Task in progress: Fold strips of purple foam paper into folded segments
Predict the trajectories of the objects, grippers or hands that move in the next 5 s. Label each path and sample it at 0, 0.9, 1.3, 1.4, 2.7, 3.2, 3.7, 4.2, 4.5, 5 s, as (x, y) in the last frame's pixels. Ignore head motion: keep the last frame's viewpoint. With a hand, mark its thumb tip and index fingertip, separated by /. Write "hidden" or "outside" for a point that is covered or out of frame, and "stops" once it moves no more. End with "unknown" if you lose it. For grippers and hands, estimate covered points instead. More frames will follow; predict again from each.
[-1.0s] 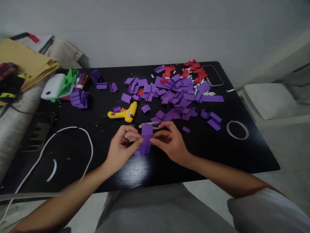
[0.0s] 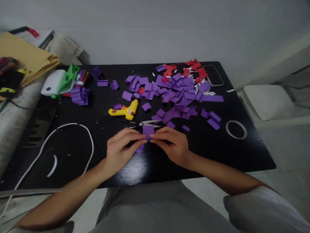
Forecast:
purple paper strip: (148, 133) (134, 128) (132, 124) (132, 119) (134, 126) (133, 128) (132, 96) (130, 99) (124, 104) (130, 133)
left hand: (145, 141)/(147, 137) (118, 83)/(115, 89) (120, 85)/(120, 90) (120, 83)/(120, 88) (121, 93)/(118, 96) (129, 95)/(127, 98) (131, 109)/(124, 84) (119, 96)/(124, 93) (112, 92)/(116, 95) (109, 122)/(132, 108)

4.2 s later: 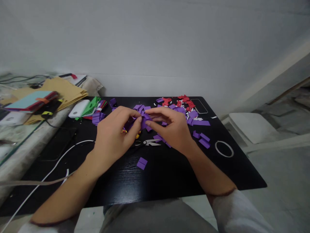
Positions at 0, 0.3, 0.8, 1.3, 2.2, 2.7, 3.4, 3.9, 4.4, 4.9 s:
purple paper strip: (145, 122) (142, 124) (146, 140) (144, 138) (146, 141) (147, 141) (148, 147) (149, 148) (153, 139) (149, 141)
left hand: (139, 120)/(142, 118) (137, 118)/(138, 119) (134, 133)/(149, 126) (138, 131)/(143, 129) (140, 134)/(147, 134) (142, 134)/(143, 133) (139, 139)/(143, 140) (139, 140)/(144, 144) (140, 136)/(144, 139) (143, 130)/(139, 136)
right hand: (145, 121)/(144, 113) (147, 118)/(143, 113) (147, 120)/(142, 120) (147, 126)/(144, 122) (148, 129)/(148, 123) (158, 129)/(146, 131) (154, 142)/(151, 147) (154, 144)/(149, 145) (155, 134)/(157, 136) (154, 129)/(153, 135)

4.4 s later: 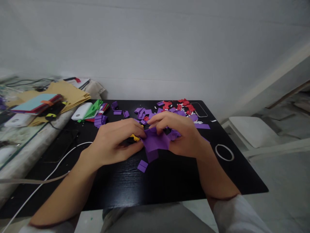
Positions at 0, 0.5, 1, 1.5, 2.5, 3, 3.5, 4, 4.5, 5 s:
purple paper strip: (155, 142) (151, 143) (144, 147) (143, 146) (145, 144) (146, 146) (151, 145) (148, 145) (146, 147) (148, 128)
left hand: (142, 138)/(146, 141) (145, 133)/(141, 138) (143, 136)/(145, 134) (143, 135)/(143, 136) (131, 136)/(148, 131) (137, 141)/(141, 141) (138, 140)/(149, 138) (141, 144)/(150, 139) (142, 139)/(143, 139) (146, 129)/(141, 123)
right hand: (156, 137)/(158, 138) (156, 132)/(154, 137) (152, 135)/(149, 140) (149, 137)/(146, 139) (153, 138)/(151, 141) (151, 140)/(149, 140) (157, 139)/(151, 142) (154, 142)/(148, 140) (152, 140)/(150, 138) (149, 131)/(155, 115)

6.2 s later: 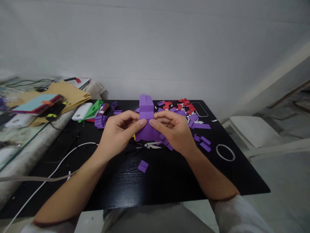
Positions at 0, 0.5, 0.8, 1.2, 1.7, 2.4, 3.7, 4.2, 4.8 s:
purple paper strip: (147, 119) (147, 120) (147, 112) (149, 111) (148, 110) (140, 112) (157, 111) (144, 117) (146, 116)
left hand: (147, 121)/(143, 125) (146, 121)/(143, 124) (147, 124)/(144, 118) (145, 122)/(144, 120) (145, 120)/(141, 123) (145, 118)/(138, 124) (135, 115)/(135, 119) (142, 117)/(140, 114) (144, 119)/(138, 112)
right hand: (147, 123)/(150, 120) (148, 121)/(151, 121) (150, 119)/(151, 120) (146, 123)/(148, 119) (147, 123)/(150, 122) (154, 119)/(156, 119) (159, 111)/(161, 112) (144, 127)/(149, 123) (147, 120)/(152, 116)

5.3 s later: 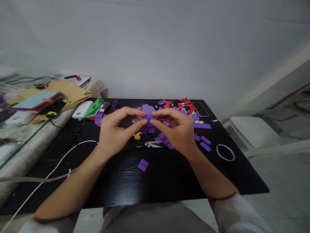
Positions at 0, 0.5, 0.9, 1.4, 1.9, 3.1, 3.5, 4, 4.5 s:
purple paper strip: (148, 118) (149, 116) (149, 116) (148, 119) (150, 127) (149, 139) (152, 133) (147, 128) (144, 118)
left hand: (147, 121)/(146, 114) (147, 121)/(148, 117) (147, 121)/(149, 117) (145, 119)/(142, 113) (143, 122)/(147, 121) (146, 126)/(146, 128) (138, 123)/(142, 115) (146, 121)/(147, 119) (145, 116)/(135, 108)
right hand: (150, 121)/(151, 115) (152, 120)/(150, 117) (152, 119)/(149, 118) (150, 119)/(159, 113) (154, 119)/(152, 121) (151, 126)/(150, 129) (159, 116)/(159, 119) (151, 120)/(149, 116) (148, 123)/(147, 120)

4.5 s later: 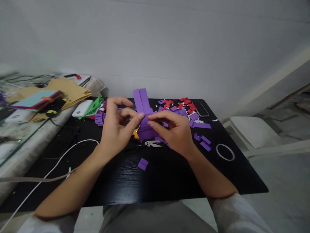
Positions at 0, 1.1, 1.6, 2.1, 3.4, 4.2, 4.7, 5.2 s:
purple paper strip: (144, 117) (149, 115) (149, 123) (146, 127) (147, 125) (148, 125) (143, 131) (151, 138)
left hand: (145, 115)/(135, 107) (147, 119)/(149, 118) (148, 120)/(146, 110) (149, 123)/(145, 114) (148, 121)/(147, 113) (146, 118)/(144, 118) (143, 121)/(143, 123) (148, 130)/(146, 127)
right hand: (148, 122)/(147, 119) (155, 118)/(150, 118) (154, 116)/(154, 116) (152, 117)/(152, 114) (150, 119)/(150, 116) (153, 118)/(153, 119) (143, 138)/(144, 118) (147, 136)/(151, 134)

